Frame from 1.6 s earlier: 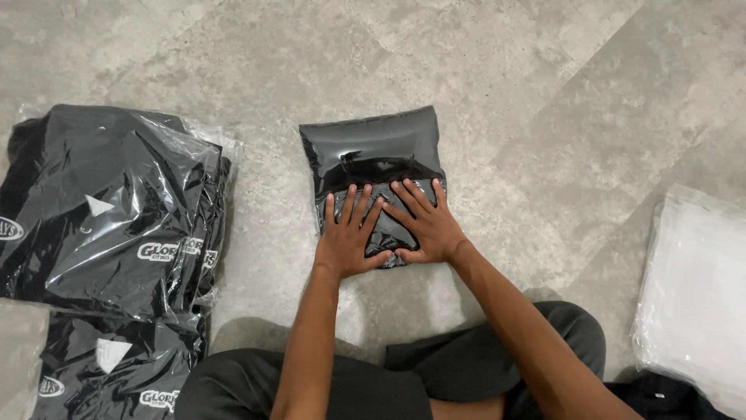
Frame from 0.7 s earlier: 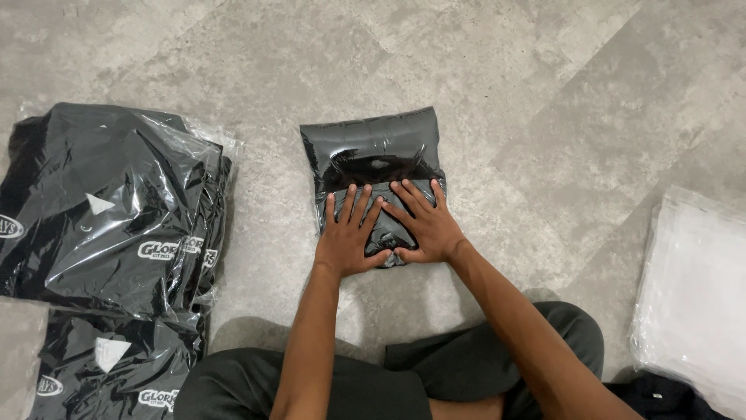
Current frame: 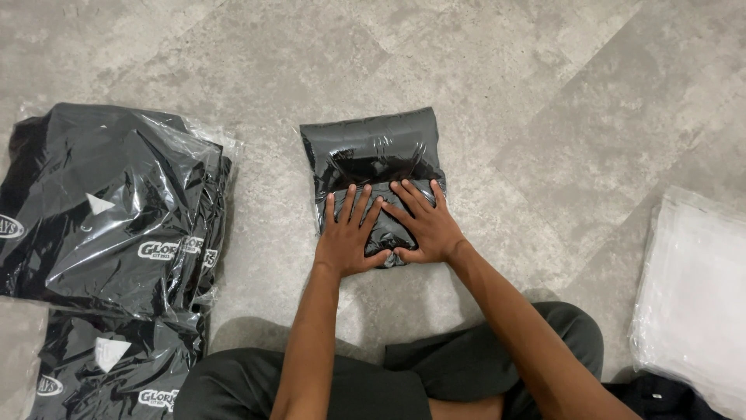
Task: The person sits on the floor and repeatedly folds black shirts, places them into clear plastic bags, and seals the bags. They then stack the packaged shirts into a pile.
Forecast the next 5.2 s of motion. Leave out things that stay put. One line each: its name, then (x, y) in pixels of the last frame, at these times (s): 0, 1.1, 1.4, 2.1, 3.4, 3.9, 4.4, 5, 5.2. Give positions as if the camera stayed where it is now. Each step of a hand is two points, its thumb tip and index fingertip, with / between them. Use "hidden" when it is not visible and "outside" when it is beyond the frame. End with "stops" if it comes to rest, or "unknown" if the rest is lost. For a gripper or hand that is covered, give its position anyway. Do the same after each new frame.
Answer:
black shirt in clear plastic bag: (375, 186) (375, 191) (376, 194) (422, 247) (433, 218) (431, 218) (429, 220) (427, 244) (415, 260)
left hand: (391, 251)/(382, 198) (406, 261)/(415, 256) (403, 255)/(412, 257) (409, 228)/(411, 230) (418, 214)/(419, 182) (417, 213)/(418, 183) (415, 212)/(414, 181) (370, 227)/(356, 223) (356, 232)/(345, 231)
right hand: (391, 250)/(379, 203) (418, 144)/(443, 124) (411, 152)/(412, 133) (481, 283)/(477, 285) (427, 221)/(444, 185) (427, 221)/(440, 186) (427, 220)/(438, 187) (466, 222)/(471, 225) (460, 231)/(462, 233)

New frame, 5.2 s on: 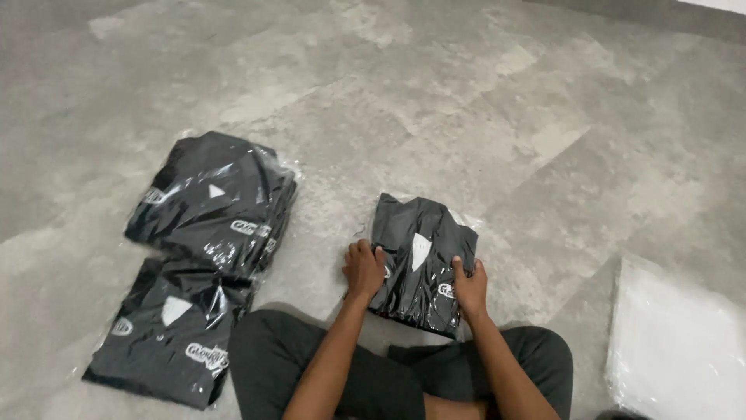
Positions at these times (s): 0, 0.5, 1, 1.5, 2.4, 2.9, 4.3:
black shirt in clear plastic bag: (422, 266) (232, 267) (96, 360) (156, 341) (143, 345) (177, 331) hidden
left hand: (378, 249)/(369, 250) (192, 239)/(186, 242) (56, 339)/(53, 341) (119, 317)/(120, 314) (134, 303)/(116, 285) (353, 246)/(351, 218) outside
right hand: (457, 255)/(459, 260) (296, 240)/(305, 241) (143, 333)/(202, 309) (211, 333)/(252, 323) (189, 319)/(235, 274) (402, 269)/(426, 233) outside

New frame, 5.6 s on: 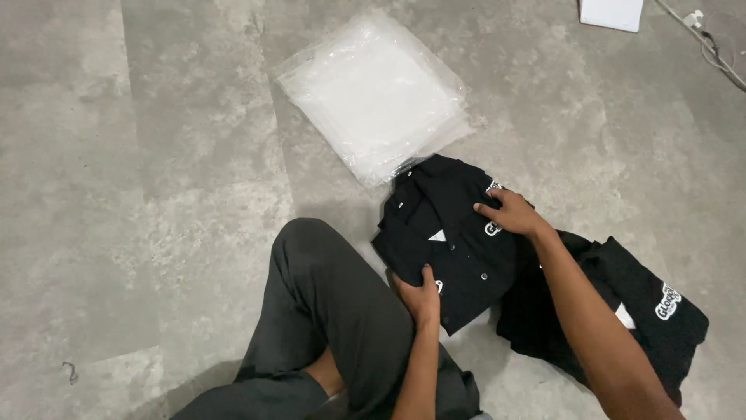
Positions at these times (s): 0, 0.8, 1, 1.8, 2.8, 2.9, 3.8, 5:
folded black collared shirt: (449, 247) (449, 247) (449, 235) (218, 188) (135, 267) (143, 263) (136, 256) (136, 256)
left hand: (426, 266)/(405, 267) (425, 265)/(394, 265) (426, 261)/(397, 250) (183, 206)/(140, 179) (105, 299)/(66, 283) (118, 296)/(78, 281) (361, 164)/(356, 145) (316, 104)/(314, 78)
right hand: (473, 207)/(483, 208) (471, 209)/(476, 200) (471, 200)/(472, 188) (254, 130)/(257, 91) (159, 218)/(145, 191) (170, 212)/(157, 183) (378, 158)/(374, 135) (375, 126)/(380, 118)

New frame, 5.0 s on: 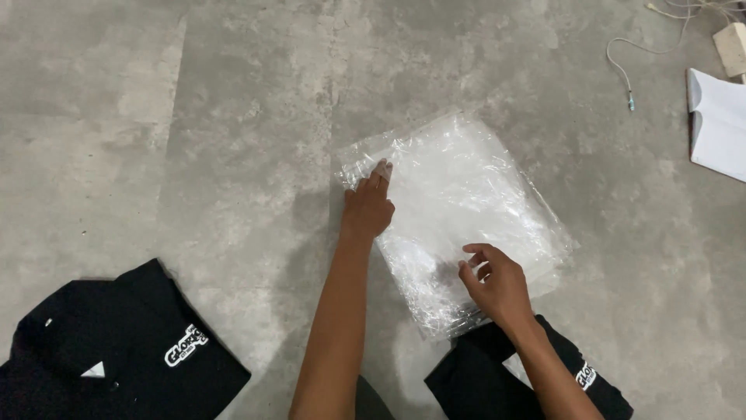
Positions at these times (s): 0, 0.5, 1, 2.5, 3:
folded black collared shirt: (117, 362) (117, 362) (117, 362) (117, 362) (136, 377)
clear plastic bag: (455, 222) (456, 221) (445, 220) outside outside
left hand: (385, 202)/(388, 170) (385, 201)/(386, 170) (381, 200)/(381, 165) outside outside
right hand: (460, 266)/(465, 252) (490, 255)/(484, 253) (456, 283)/(458, 270) outside (179, 323)/(223, 287)

